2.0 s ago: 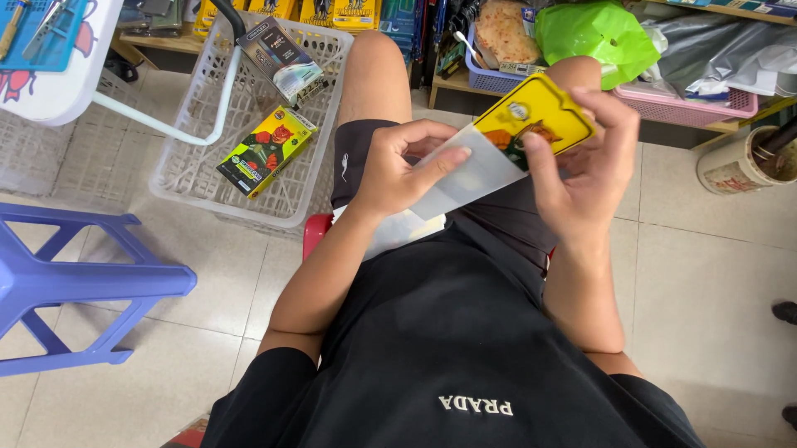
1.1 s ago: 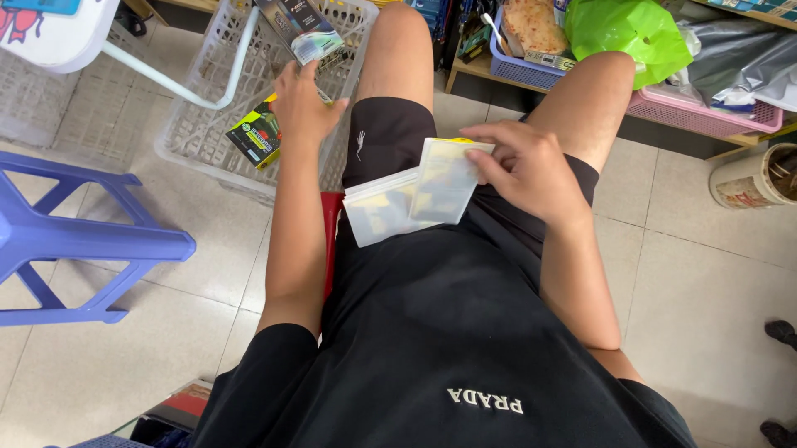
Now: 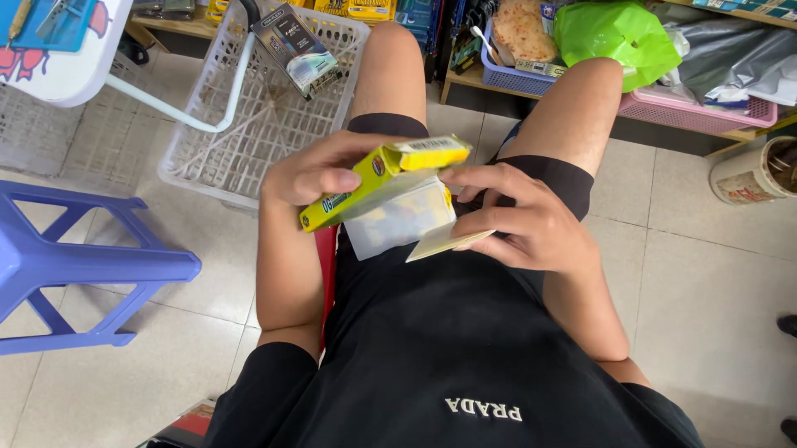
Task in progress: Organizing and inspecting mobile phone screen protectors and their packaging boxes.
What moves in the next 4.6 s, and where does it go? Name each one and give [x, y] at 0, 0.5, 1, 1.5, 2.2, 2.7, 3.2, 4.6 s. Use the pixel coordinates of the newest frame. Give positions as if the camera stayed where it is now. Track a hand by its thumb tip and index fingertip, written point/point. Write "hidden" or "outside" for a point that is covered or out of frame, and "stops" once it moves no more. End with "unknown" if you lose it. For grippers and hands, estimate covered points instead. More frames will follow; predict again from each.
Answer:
yellow-green screen protector box: [380, 178] [442, 208] [517, 171] [483, 196] [485, 190] [470, 210] [345, 140] [285, 179]
yellow tiger-print screen protector: [451, 243] [479, 251] [477, 229] [489, 254] [577, 205] [520, 174] hidden hidden
translucent white sleeve: [448, 243] [476, 251] [477, 229] [487, 255] [571, 204] [514, 178] hidden hidden
translucent white sleeve: hidden hidden hidden hidden hidden hidden [403, 223] [455, 233]
left hand: [351, 179]/[405, 143] [374, 207]/[419, 190] [421, 169]/[445, 111] [460, 239]/[434, 196] [472, 234]/[441, 181] [469, 237]/[451, 169] [356, 143]/[336, 112] [466, 287]/[517, 205]
right hand: [458, 244]/[460, 230] [494, 251]/[502, 237] [488, 239]/[496, 219] [506, 260]/[504, 245] [635, 211]/[701, 210] [529, 183]/[570, 148] [430, 204]/[436, 168] [482, 238]/[499, 218]

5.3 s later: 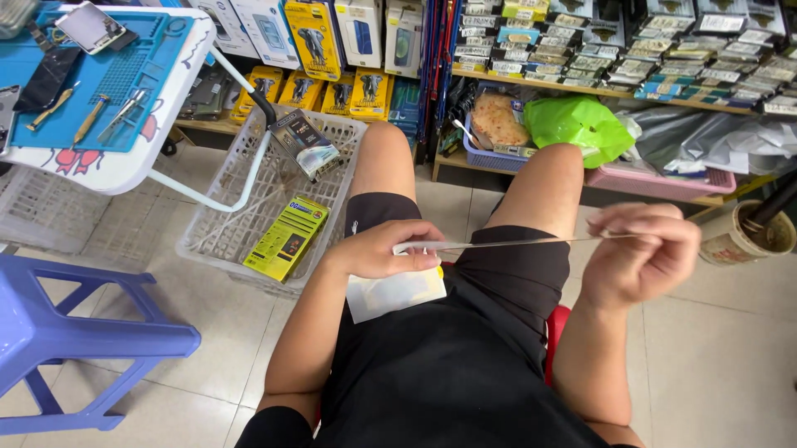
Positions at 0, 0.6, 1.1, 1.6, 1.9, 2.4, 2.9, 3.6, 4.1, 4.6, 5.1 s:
yellow tiger-print screen protector: [548, 240] [483, 274] [435, 219] [428, 215] [437, 220] [474, 244] [502, 237] [573, 217] [534, 211] [483, 216] [446, 236]
translucent white sleeve: [423, 246] [439, 278] [400, 195] [394, 187] [406, 186] [451, 207] [454, 233] [439, 228] [445, 236] [454, 237] [441, 238]
left hand: [433, 268]/[449, 250] [452, 290]/[503, 271] [393, 203]/[465, 189] [390, 193]/[460, 176] [404, 203]/[453, 196] [449, 219]/[499, 243] [460, 234]/[465, 226] [444, 233]/[443, 223] [452, 235]/[446, 222] [457, 237]/[457, 226] [437, 240]/[436, 229]
right hand: [653, 234]/[639, 226] [543, 247]/[549, 221] [407, 360]/[388, 300] [420, 362]/[397, 296] [446, 335]/[413, 269] [499, 229]/[471, 181] [524, 224]/[531, 205] [641, 220]/[676, 211] [585, 205]/[621, 192] [491, 225]/[498, 203] [466, 240]/[476, 214]

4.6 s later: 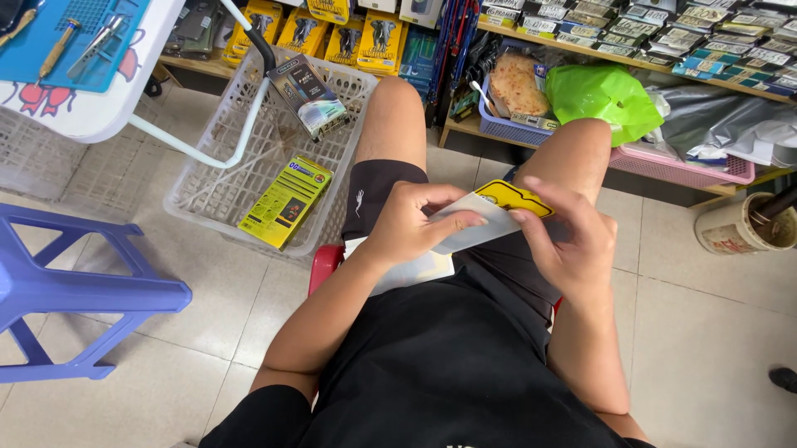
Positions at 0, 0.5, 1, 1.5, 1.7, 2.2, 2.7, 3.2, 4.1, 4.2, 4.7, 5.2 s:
yellow-green screen protector box: [285, 202] [285, 202] [305, 202] [320, 160] [372, 150] [443, 170] [453, 190] [473, 183] [476, 187] [475, 188] [482, 192] [480, 196]
yellow tiger-print screen protector: [508, 202] [465, 219] [430, 249] [458, 223] [474, 206] [526, 187] [523, 188] [530, 192] [537, 209] [537, 213] [528, 205] [529, 212]
translucent white sleeve: [473, 221] [459, 221] [425, 251] [453, 224] [470, 206] [524, 186] [521, 187] [527, 191] [534, 208] [535, 213] [526, 204] [527, 212]
left hand: [477, 222]/[478, 209] [454, 223]/[453, 210] [340, 209]/[309, 162] [342, 172]/[314, 137] [386, 177]/[358, 113] [439, 203]/[432, 164] [449, 204]/[435, 172] [449, 201]/[434, 176] [452, 205]/[435, 179] [453, 204]/[436, 178] [455, 207]/[442, 182] [460, 213]/[452, 186]
right hand: [514, 211]/[528, 189] [486, 225]/[501, 198] [458, 242]/[456, 221] [499, 219]/[507, 196] [519, 211]/[536, 190] [590, 222]/[641, 231] [579, 203]/[621, 204] [600, 208]/[644, 215] [604, 219]/[645, 223] [607, 224]/[653, 231] [588, 210]/[621, 215] [564, 215]/[602, 212]

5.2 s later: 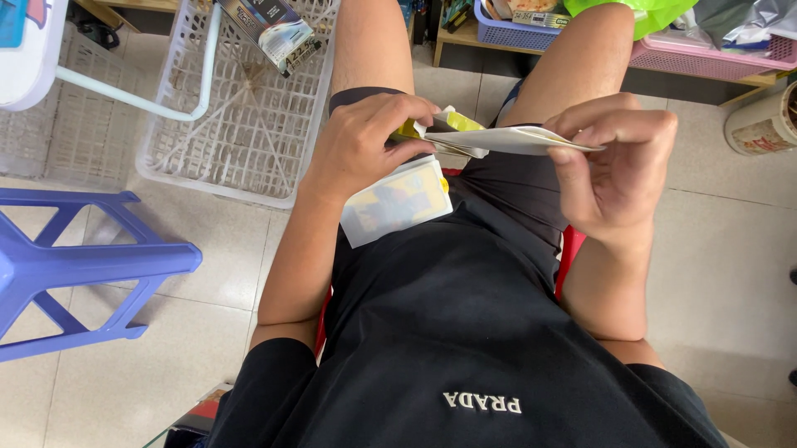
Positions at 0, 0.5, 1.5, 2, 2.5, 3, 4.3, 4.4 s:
yellow-green screen protector box: [442, 128] [447, 139] [305, 108] [315, 112] [306, 113] [278, 109] stops
yellow tiger-print screen protector: hidden hidden [400, 204] [400, 204] [410, 221] [449, 212] [625, 136] [596, 149]
translucent white sleeve: hidden hidden [398, 205] [398, 205] [407, 222] [442, 214] [440, 148] [439, 122]
left hand: [437, 147]/[422, 117] [434, 153]/[414, 117] [325, 125]/[312, 78] [342, 143]/[305, 82] [335, 138]/[286, 109] [437, 245]/[480, 202] [439, 176]/[469, 157] [452, 150]/[482, 139]
right hand: [555, 138]/[600, 131] [489, 182]/[503, 140] [425, 184]/[426, 157] [434, 188]/[428, 160] [437, 202]/[423, 173] [484, 182]/[496, 164] [782, 121]/[780, 108] [777, 121]/[773, 103]

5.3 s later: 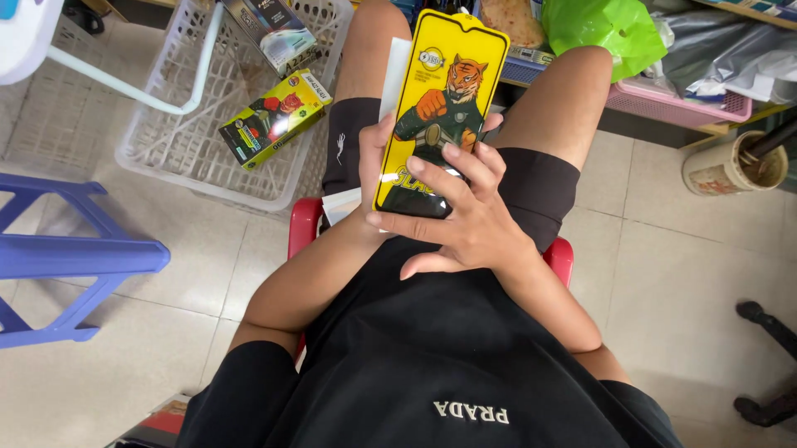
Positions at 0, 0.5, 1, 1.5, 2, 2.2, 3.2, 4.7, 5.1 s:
yellow-green screen protector box: [275, 118] [275, 118] [275, 118] [275, 118] [275, 118] [275, 118] [275, 118] [313, 82] [437, 115]
yellow tiger-print screen protector: [440, 118] [452, 125] [484, 172] [538, 180] [653, 171] [643, 172] [573, 137] [470, 192] [445, 215]
translucent white sleeve: [394, 81] [414, 85] [475, 123] [475, 179] [461, 175] [475, 174] [468, 166] [465, 195] [442, 216]
left hand: [384, 105]/[468, 102] [403, 116]/[456, 117] [463, 145]/[515, 169] [492, 180]/[495, 175] [486, 178]/[481, 162] [483, 184]/[480, 168] [470, 160]/[467, 150] [311, 78]/[292, 46] [415, 126]/[388, 100]
right hand: [397, 279]/[377, 223] [437, 262]/[406, 178] [540, 143]/[513, 70] [563, 162]/[577, 148] [773, 179]/outside [767, 190]/[795, 166] [630, 132]/[686, 124] [482, 183]/[487, 170] [463, 209]/[462, 204]

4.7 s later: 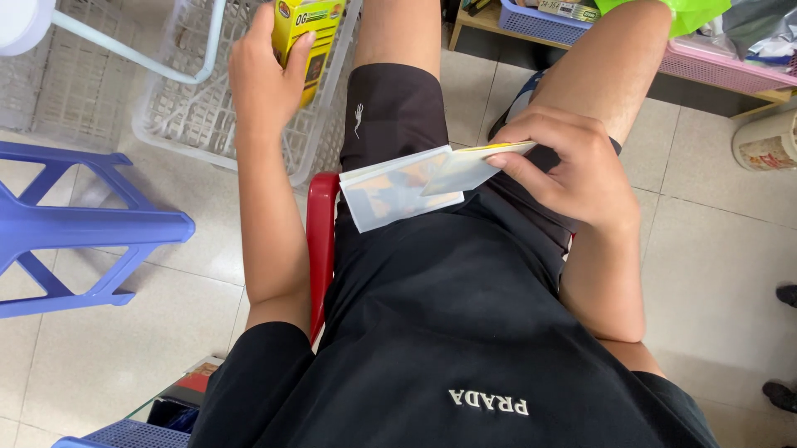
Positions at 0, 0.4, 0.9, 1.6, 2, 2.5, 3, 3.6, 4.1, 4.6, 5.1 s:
yellow-green screen protector box: [309, 44] [444, 78] [451, 96] [459, 93] [464, 106] [455, 99] [457, 95] [436, 103] [331, 46] [276, 112] [248, 129]
yellow tiger-print screen protector: [479, 164] [453, 189] [469, 163] [495, 152] [508, 132] [537, 107] [547, 109] hidden hidden hidden hidden
translucent white sleeve: [473, 168] [450, 190] [469, 163] [489, 155] [504, 130] [534, 105] [543, 108] hidden hidden hidden hidden
screen protector in white sleeve: [392, 193] [392, 193] [392, 193] [392, 193] [392, 193] [392, 193] [392, 193] [392, 193] [392, 193] [404, 185] [429, 169]
left hand: [306, 39]/[284, 2] [419, 91]/[386, 62] [415, 111]/[454, 111] [412, 102]/[412, 78] [408, 112]/[415, 91] [418, 110]/[419, 80] [414, 108]/[412, 80] [411, 108]/[401, 63] [320, 72]/[300, 27] [267, 94]/[260, 74] [433, 110]/[452, 88]
right hand: [492, 155]/[497, 141] [471, 184]/[470, 179] [487, 163]/[490, 153] [519, 143]/[513, 123] [594, 125]/[593, 122] [623, 122]/[638, 107] [625, 113]/[639, 105] [506, 147]/[533, 101] [438, 176]/[438, 115] [433, 194]/[431, 158] [472, 154]/[480, 137]

